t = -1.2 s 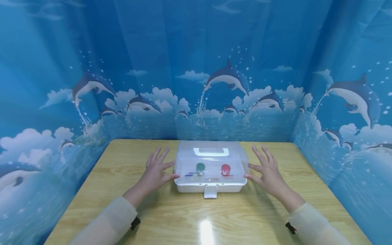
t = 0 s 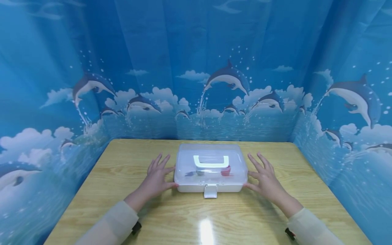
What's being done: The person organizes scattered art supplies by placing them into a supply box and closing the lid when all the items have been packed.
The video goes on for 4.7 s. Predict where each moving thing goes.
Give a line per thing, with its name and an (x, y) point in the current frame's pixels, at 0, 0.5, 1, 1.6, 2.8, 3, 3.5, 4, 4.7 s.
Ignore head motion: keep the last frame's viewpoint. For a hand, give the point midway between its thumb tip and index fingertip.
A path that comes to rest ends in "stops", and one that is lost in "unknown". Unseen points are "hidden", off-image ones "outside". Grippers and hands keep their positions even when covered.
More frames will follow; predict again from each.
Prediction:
right hand: (244, 180) (244, 181) (243, 178) (242, 176) (243, 175) (242, 175) (242, 174) (243, 175) (244, 170)

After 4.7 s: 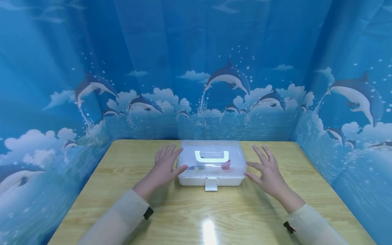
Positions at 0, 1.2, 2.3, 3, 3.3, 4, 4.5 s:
left hand: (184, 157) (203, 157) unknown
right hand: (245, 170) (222, 185) (218, 190) (217, 194) (217, 194) (214, 185) (214, 180)

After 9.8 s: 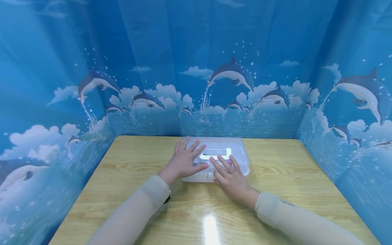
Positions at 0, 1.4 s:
right hand: (216, 178) (232, 161)

